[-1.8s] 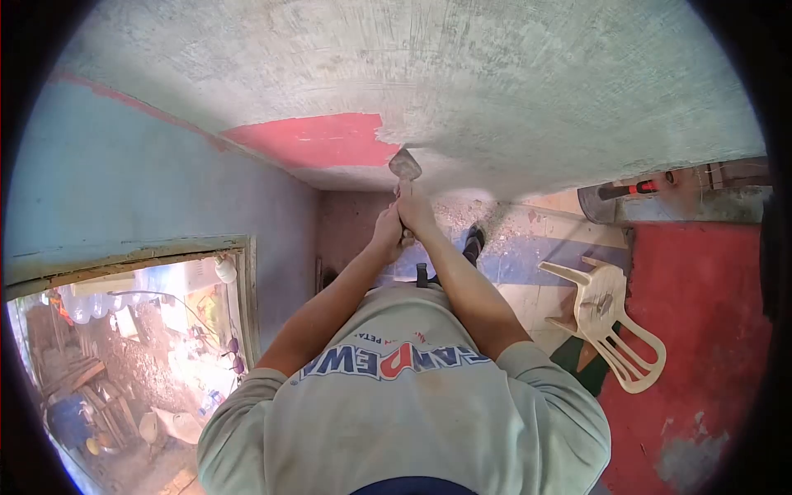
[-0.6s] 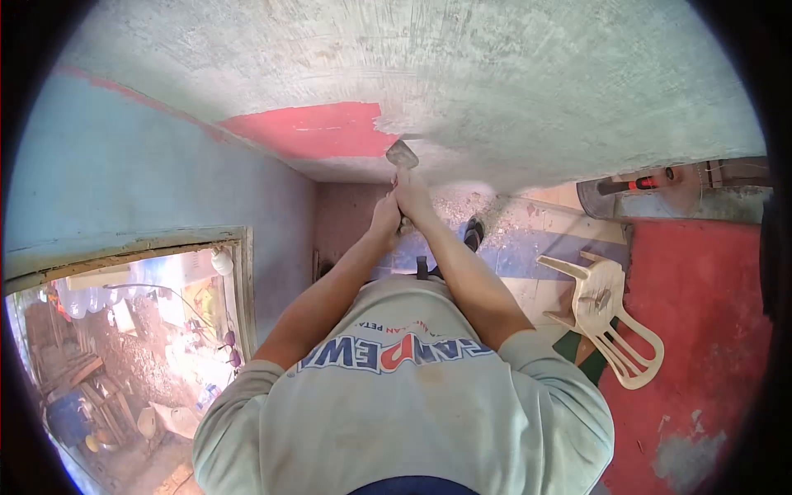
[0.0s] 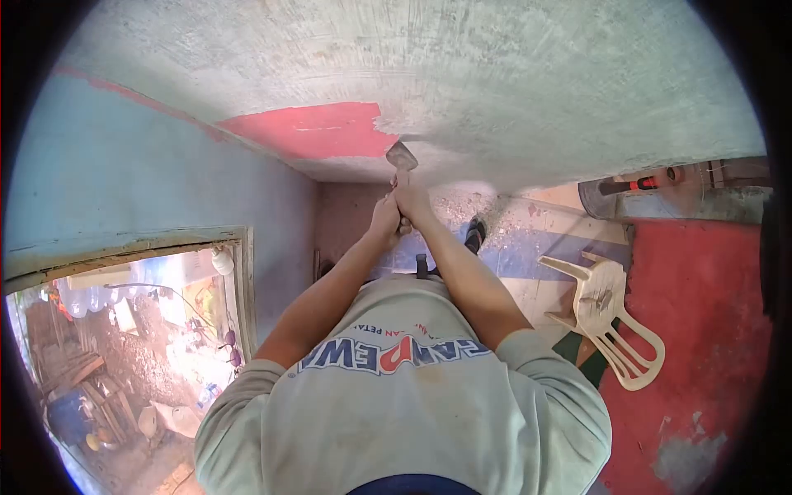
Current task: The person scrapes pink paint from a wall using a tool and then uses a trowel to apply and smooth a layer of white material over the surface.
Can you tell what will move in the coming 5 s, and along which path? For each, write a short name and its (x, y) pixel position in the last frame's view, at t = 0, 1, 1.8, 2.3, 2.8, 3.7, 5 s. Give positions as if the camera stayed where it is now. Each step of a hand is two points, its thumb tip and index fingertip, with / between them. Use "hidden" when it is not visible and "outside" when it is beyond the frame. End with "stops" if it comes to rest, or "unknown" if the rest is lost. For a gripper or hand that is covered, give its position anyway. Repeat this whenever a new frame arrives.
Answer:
left hand: (399, 190)/(405, 201) (403, 188)/(409, 198) (414, 183)/(425, 194) (408, 184)/(419, 195) (402, 183)/(411, 197) (396, 184)/(407, 198) (392, 188)/(402, 200)
right hand: (402, 169)/(396, 185) (403, 171)/(399, 184) (418, 165)/(410, 181) (413, 162)/(407, 175) (402, 163)/(402, 172) (393, 166)/(399, 172) (392, 163)/(394, 175)

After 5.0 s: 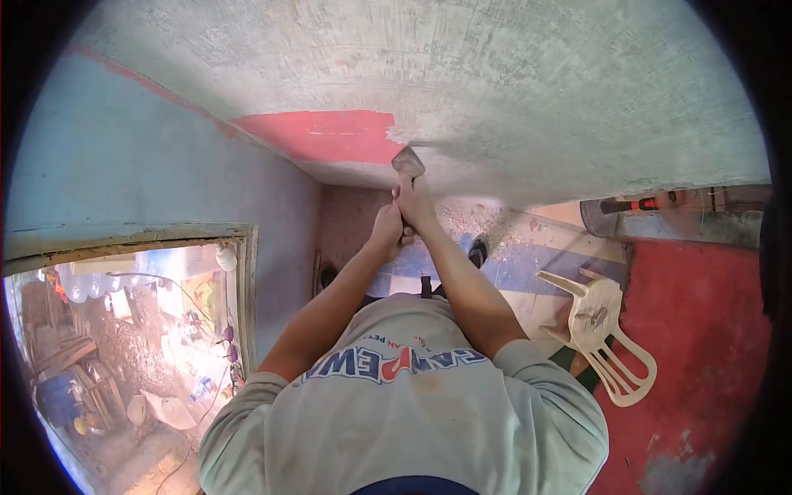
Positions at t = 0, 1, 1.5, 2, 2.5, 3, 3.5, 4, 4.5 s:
right hand: (403, 173)/(403, 185) (404, 173)/(404, 182) (403, 173)/(402, 183) (403, 176)/(403, 188) (406, 180)/(403, 194) (406, 172)/(418, 175) (402, 176)/(420, 173) stops

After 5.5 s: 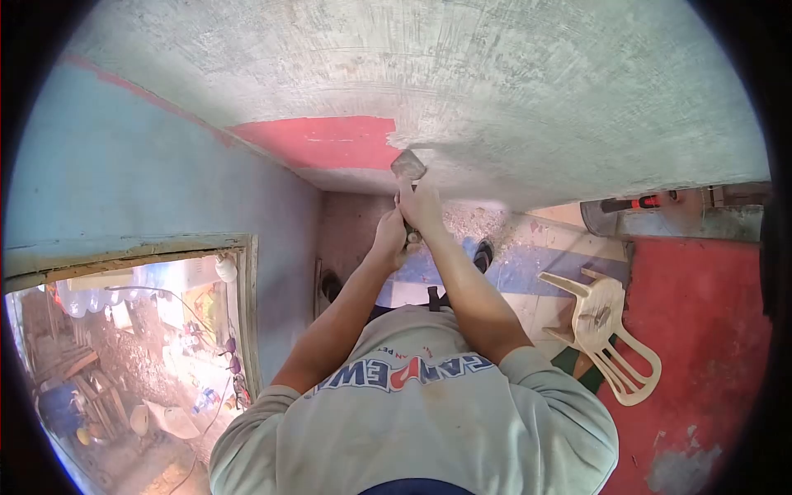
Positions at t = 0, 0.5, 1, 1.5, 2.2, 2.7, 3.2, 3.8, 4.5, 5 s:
left hand: (404, 203)/(414, 216) (401, 202)/(408, 211) (399, 199)/(407, 211) (398, 198)/(406, 211) (395, 200)/(402, 213) (395, 199)/(401, 211) (391, 196)/(395, 208) stops
right hand: (403, 174)/(420, 173) (400, 174)/(417, 175) (399, 173)/(410, 179) (399, 174)/(412, 176) (395, 177)/(413, 177) (393, 181)/(407, 182) (385, 169)/(413, 166) (387, 172)/(415, 169) (384, 174)/(406, 174) (386, 171)/(392, 180)

